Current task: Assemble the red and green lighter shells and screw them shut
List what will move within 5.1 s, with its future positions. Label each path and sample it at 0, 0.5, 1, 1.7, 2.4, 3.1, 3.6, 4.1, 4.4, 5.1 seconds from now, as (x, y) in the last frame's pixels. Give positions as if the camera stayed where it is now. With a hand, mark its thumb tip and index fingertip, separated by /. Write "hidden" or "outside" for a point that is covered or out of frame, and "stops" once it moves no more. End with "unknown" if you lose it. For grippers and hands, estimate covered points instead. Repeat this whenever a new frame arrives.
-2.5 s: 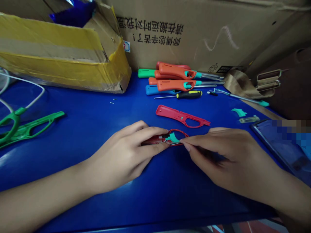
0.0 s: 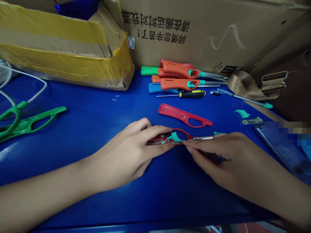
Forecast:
red lighter body with metal nozzle: (171, 138) (171, 138) (173, 138) (171, 139) (170, 141) (168, 140) (168, 140) (167, 139) (168, 136) (168, 131)
red lighter shell half: (184, 116) (184, 116) (184, 116) (185, 108) (168, 132) (166, 135) (165, 136) (165, 136) (165, 132) (164, 128)
left hand: (154, 148)/(177, 143) (153, 149)/(177, 144) (159, 148)/(171, 139) (158, 144)/(157, 139) (157, 139)/(163, 125) (154, 145)/(157, 135) (155, 145)/(157, 136) (152, 145)/(156, 134) (154, 141)/(156, 130) (160, 140)/(164, 127)
right hand: (193, 149)/(196, 162) (193, 148)/(193, 161) (199, 132)/(191, 132) (204, 114)/(202, 117) (181, 141)/(175, 122) (178, 144)/(172, 131) (178, 144)/(174, 132) (177, 145)/(170, 129) (178, 142)/(170, 129) (184, 135)/(176, 131)

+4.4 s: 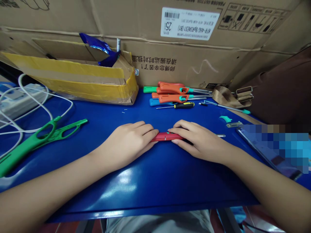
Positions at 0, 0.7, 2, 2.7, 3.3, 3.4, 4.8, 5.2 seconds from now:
red lighter body with metal nozzle: (166, 138) (166, 133) (170, 128) (168, 138) (168, 129) (168, 129) (162, 133) (162, 136)
red lighter shell half: (164, 135) (163, 131) (166, 126) (165, 136) (165, 127) (165, 127) (158, 133) (158, 136)
left hand: (155, 142)/(157, 134) (160, 139)/(163, 130) (156, 118)/(158, 118) (162, 143)/(167, 135) (155, 133)/(159, 127) (155, 133)/(159, 126) (160, 134)/(153, 145) (157, 143)/(156, 146)
right hand: (174, 142)/(168, 133) (178, 135)/(172, 133) (179, 138)/(172, 123) (175, 142)/(167, 135) (182, 132)/(182, 130) (182, 133)/(181, 129) (183, 136)/(182, 134) (182, 140)/(182, 140)

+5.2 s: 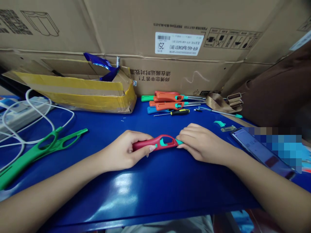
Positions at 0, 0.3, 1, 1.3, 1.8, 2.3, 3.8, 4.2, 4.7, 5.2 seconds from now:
red lighter body with metal nozzle: (159, 143) (162, 140) (165, 139) (168, 141) (170, 145) (168, 145) (179, 150) stops
red lighter shell half: (155, 142) (158, 139) (161, 139) (165, 140) (167, 144) (166, 144) (177, 151) stops
black and yellow screwdriver: (175, 113) (175, 113) (175, 113) (175, 113) (176, 119) (147, 121) (166, 130) (174, 125) (186, 122) (190, 123)
small silver screw: (122, 120) (122, 120) (122, 120) (122, 120) (122, 120) (121, 121) (146, 140) (149, 138) (155, 139) (157, 141)
left hand: (155, 150)/(154, 152) (153, 146)/(162, 140) (152, 144)/(154, 137) (155, 146)/(159, 137) (158, 151)/(161, 142) (155, 154)/(160, 144) (162, 177)/(149, 182) (161, 179)/(146, 184) (161, 147)/(160, 135) (159, 145)/(161, 145)
right hand: (178, 146)/(179, 146) (178, 142)/(175, 139) (191, 137)/(181, 132) (188, 122)/(181, 112) (182, 123)/(180, 120) (150, 122)/(148, 121) (172, 125)/(171, 124) (183, 117)/(182, 118) (200, 109)/(196, 113) (204, 109)/(199, 113)

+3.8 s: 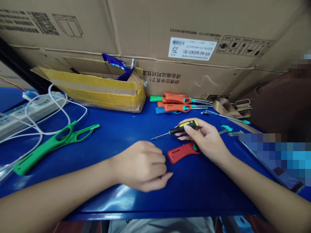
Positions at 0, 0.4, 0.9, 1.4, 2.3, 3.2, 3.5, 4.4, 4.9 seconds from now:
black and yellow screwdriver: (178, 129) (187, 125) (199, 123) (204, 124) (205, 128) (214, 132) (221, 136) (207, 143) (204, 142)
small silver screw: (156, 138) (160, 136) (165, 138) (168, 140) (169, 144) (174, 147) (180, 153) (176, 157) (176, 157)
left hand: (171, 175)/(158, 179) (170, 177)/(155, 181) (170, 146)/(170, 135) (169, 144)/(171, 144) (168, 147)/(171, 148) (175, 158)/(177, 142) (177, 167)/(181, 149) (176, 167)/(181, 152) (176, 168)/(180, 151)
right hand: (183, 126)/(181, 124) (194, 118)/(192, 119) (211, 111)/(206, 115) (216, 111)/(211, 115) (215, 118)/(209, 117) (217, 124)/(213, 123) (225, 125)/(219, 124) (204, 140)/(202, 136) (198, 141)/(198, 132)

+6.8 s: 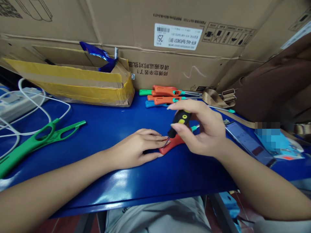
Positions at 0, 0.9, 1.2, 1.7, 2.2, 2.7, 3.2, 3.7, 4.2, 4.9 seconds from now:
black and yellow screwdriver: (178, 125) (177, 127) (180, 128) (177, 124) (176, 128) (176, 130) (175, 129) (178, 130) (169, 132) (172, 129)
left hand: (162, 158)/(173, 145) (162, 160)/(172, 147) (163, 157)/(172, 148) (163, 158)/(174, 143) (164, 158)/(171, 148) (163, 158)/(170, 150) (163, 158)/(170, 149) (163, 158)/(170, 149) (164, 157)/(169, 152) (163, 158)/(168, 152)
right hand: (174, 126)/(170, 110) (175, 137)/(166, 105) (173, 135)/(165, 115) (182, 120)/(168, 91) (171, 135)/(164, 117) (180, 135)/(161, 113) (177, 132)/(165, 114) (174, 134)/(170, 114) (178, 138)/(158, 122) (175, 134)/(162, 111)

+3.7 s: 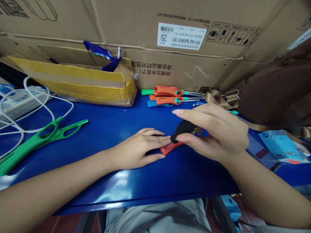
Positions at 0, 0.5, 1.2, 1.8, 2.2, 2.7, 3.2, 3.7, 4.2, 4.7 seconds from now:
red lighter body with metal nozzle: (173, 146) (174, 144) (174, 144) (173, 147) (173, 145) (173, 145) (173, 146) (168, 149) (175, 144) (169, 150)
black and yellow screwdriver: (181, 131) (172, 132) (176, 129) (176, 131) (180, 127) (177, 128) (177, 134) (176, 135) (176, 128) (173, 138)
right hand: (177, 135)/(173, 115) (181, 139)/(161, 122) (178, 135)/(165, 111) (175, 136)/(164, 123) (172, 132)/(167, 119) (179, 134)/(165, 113) (180, 137)/(162, 121) (173, 142)/(164, 126) (177, 132)/(164, 114) (171, 140)/(160, 132)

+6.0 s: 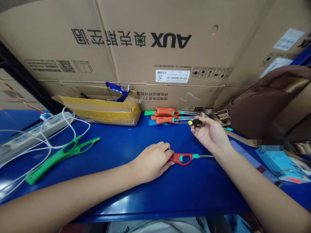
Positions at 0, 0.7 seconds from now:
red lighter body with metal nozzle: (180, 159) (165, 129)
red lighter shell half: (178, 158) (163, 129)
left hand: (173, 162)/(172, 157) (160, 132)/(163, 127)

